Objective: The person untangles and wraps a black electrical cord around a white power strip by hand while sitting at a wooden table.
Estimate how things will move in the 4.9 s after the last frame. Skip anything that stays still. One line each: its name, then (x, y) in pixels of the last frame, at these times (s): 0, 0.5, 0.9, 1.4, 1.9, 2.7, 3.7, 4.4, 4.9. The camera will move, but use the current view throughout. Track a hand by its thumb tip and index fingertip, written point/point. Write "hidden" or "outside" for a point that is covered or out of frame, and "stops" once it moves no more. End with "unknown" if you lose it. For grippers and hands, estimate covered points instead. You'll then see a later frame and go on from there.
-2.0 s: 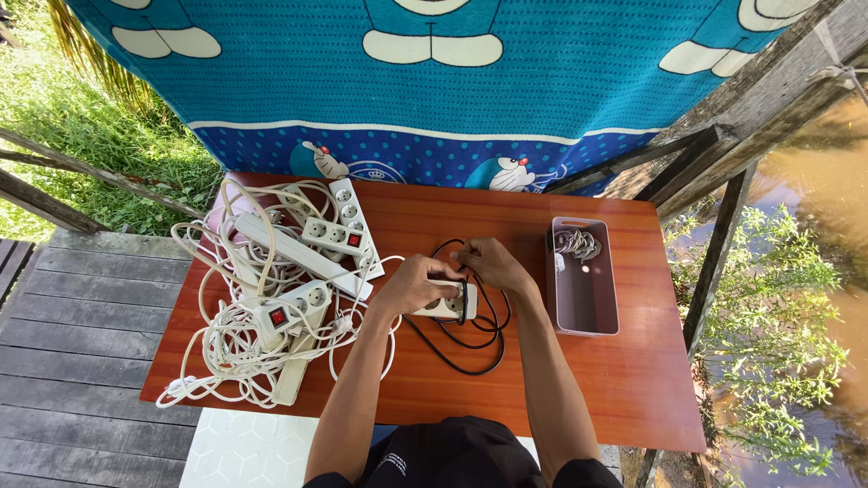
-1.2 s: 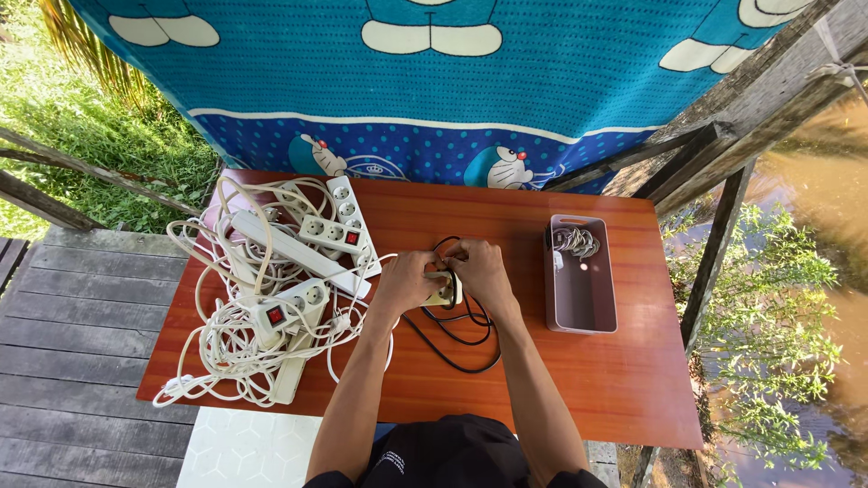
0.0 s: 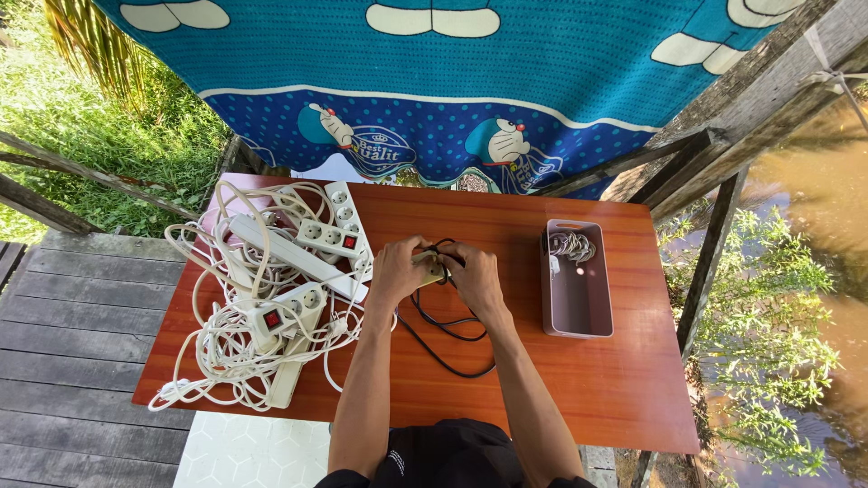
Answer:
small white power strip: (425, 266) (410, 251) (406, 251) (420, 255) (421, 256) (435, 268) (446, 301) (441, 278) (442, 269)
black electrical cord: (448, 313) (446, 310) (449, 308) (450, 309) (452, 308) (457, 311) (469, 310) (460, 303) (459, 303)
left hand: (431, 260)/(429, 246) (404, 237)/(399, 225) (396, 236)/(392, 230) (406, 239)/(409, 232) (410, 237)/(416, 232) (429, 248)/(437, 245) (457, 298)/(453, 288) (450, 271)/(450, 260) (442, 260)/(442, 243)
right hand: (442, 254)/(441, 247) (435, 255)/(435, 246) (442, 257)/(439, 249) (447, 257)/(444, 255) (460, 263)/(456, 258) (463, 262)/(455, 265) (461, 271)/(463, 268) (457, 254)/(455, 253) (458, 254)/(463, 249)

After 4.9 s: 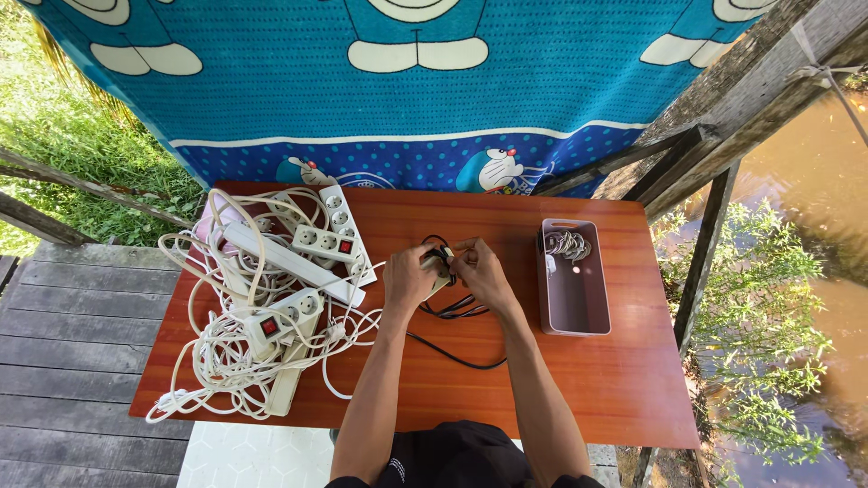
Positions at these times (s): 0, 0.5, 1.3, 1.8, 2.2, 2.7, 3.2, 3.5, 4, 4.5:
black electrical cord: (454, 305) (454, 308) (451, 298) (449, 298) (448, 303) (448, 304) (452, 304) (454, 304) (441, 258) (438, 256)
left hand: (436, 263)/(436, 245) (432, 258)/(436, 235) (417, 244)/(411, 229) (422, 242)/(418, 228) (425, 250)/(430, 238) (454, 250)/(444, 249) (424, 243)/(445, 258) (425, 244)/(452, 258) (409, 244)/(453, 256) (408, 241)/(457, 263)

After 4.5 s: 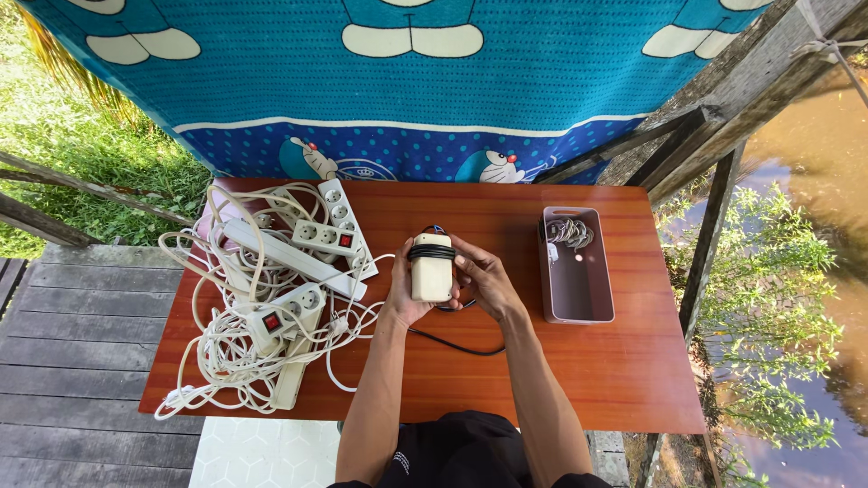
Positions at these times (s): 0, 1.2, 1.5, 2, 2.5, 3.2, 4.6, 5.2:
black electrical cord: (435, 252) (430, 254) (427, 257) (433, 261) (429, 262) (431, 262) (452, 261) (435, 263)
left hand: (404, 237)/(454, 258) (418, 237)/(423, 244) (410, 243)/(429, 252) (412, 251)/(440, 260) (412, 249)/(434, 252) (412, 253)/(440, 255) (426, 256)/(447, 261) (421, 244)/(435, 257)
right hand: (457, 258)/(450, 237) (430, 266)/(448, 244) (421, 270)/(447, 253) (425, 270)/(446, 255) (441, 280)/(436, 252) (446, 271)/(443, 258) (452, 272)/(453, 259) (439, 277)/(441, 243)

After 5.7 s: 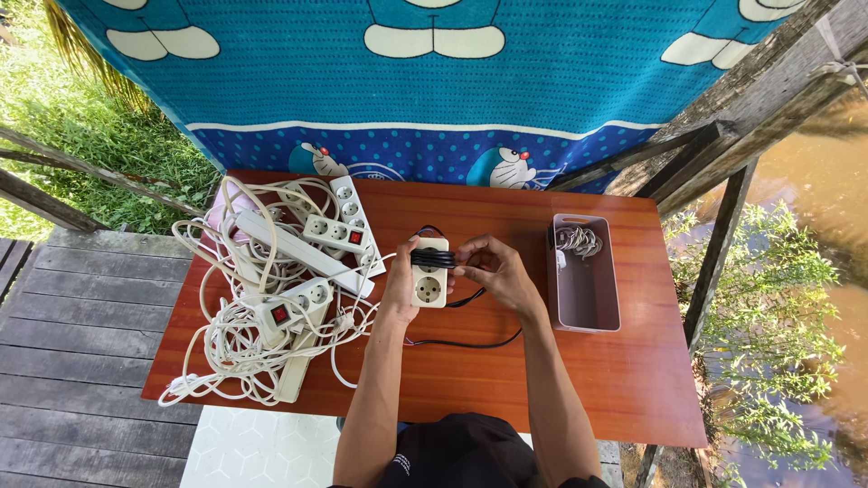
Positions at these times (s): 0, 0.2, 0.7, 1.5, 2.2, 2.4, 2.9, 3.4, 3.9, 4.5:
small white power strip: (430, 272) (430, 271) (432, 274) (439, 271) (447, 259) (456, 248) (475, 230) (470, 244) (463, 250) (478, 274)
black electrical cord: (435, 258) (435, 256) (436, 260) (442, 256) (444, 244) (449, 231) (459, 230) (456, 246) (445, 248) (464, 270)
left hand: (411, 237)/(444, 252) (407, 235)/(444, 246) (407, 239)/(450, 252) (444, 243)/(444, 248) (428, 232)/(442, 232) (420, 231)/(447, 222) (441, 230)/(462, 220) (472, 257)/(451, 212) (472, 258)/(456, 236) (487, 280)/(478, 243)
right hand: (459, 270)/(462, 252) (461, 267)/(458, 249) (463, 270)/(457, 256) (459, 267)/(459, 250) (466, 249)/(466, 248) (476, 242)/(474, 238) (502, 227)/(482, 223) (501, 231)/(483, 244) (496, 242)/(474, 241) (479, 236)/(474, 231)

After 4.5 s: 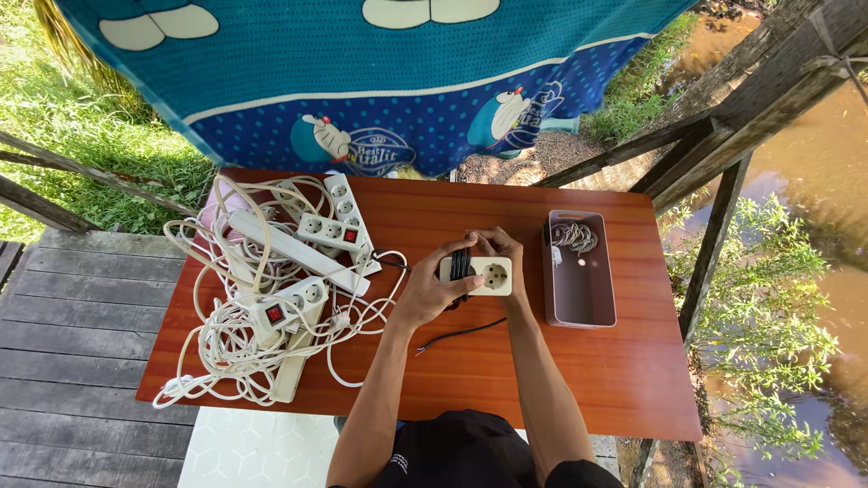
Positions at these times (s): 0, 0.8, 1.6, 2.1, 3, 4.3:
small white power strip: (475, 275) (452, 247) (413, 232) (414, 231) (448, 301) (372, 266)
black electrical cord: (460, 271) (441, 285) (436, 280) (436, 275) (431, 283) (459, 258)
left hand: (483, 282)/(474, 244) (464, 253)/(436, 228) (437, 243)/(402, 224) (437, 240)/(400, 220) (446, 279)/(445, 279) (377, 262)/(366, 252)
right hand: (475, 236)/(471, 231) (459, 265)/(454, 268) (441, 280)/(440, 262) (446, 276)/(446, 273) (440, 280)/(450, 270) (509, 223)/(509, 251)

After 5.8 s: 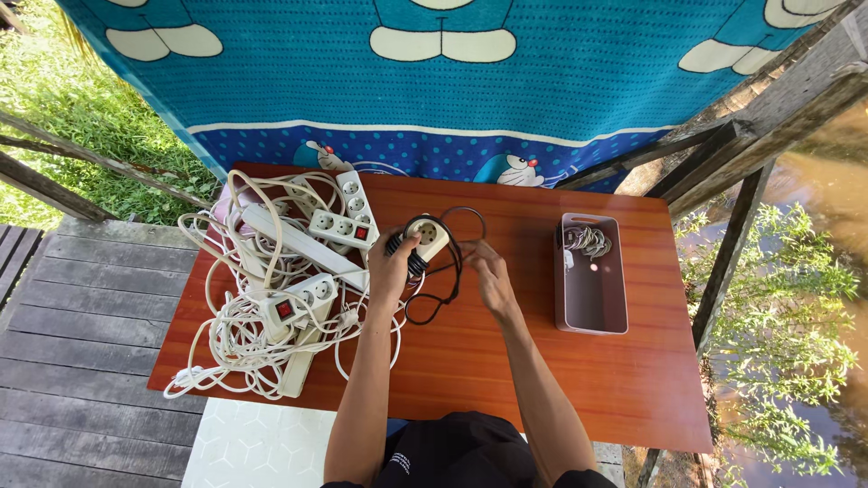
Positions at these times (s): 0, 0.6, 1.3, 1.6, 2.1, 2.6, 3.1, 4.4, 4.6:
small white power strip: (422, 243) (435, 283) (414, 238) (414, 245) (421, 238) (426, 232) (440, 248) (446, 279) (447, 281)
black electrical cord: (439, 264) (459, 250) (433, 281) (429, 279) (434, 276) (439, 270) (446, 278) (464, 258) (459, 259)
left hand: (415, 231)/(410, 228) (440, 285)/(431, 270) (413, 237)/(405, 227) (414, 242)/(405, 238) (421, 235)/(408, 229) (426, 230)/(417, 220) (455, 246)/(434, 233) (465, 288)/(438, 273) (457, 298)/(441, 265)
right hand: (473, 254)/(460, 250) (478, 231)/(474, 232) (433, 266)/(439, 278) (434, 275)/(441, 287) (437, 276)/(442, 285) (439, 275)/(449, 286) (459, 281)/(454, 276) (470, 253)/(467, 248) (462, 252)/(460, 253)

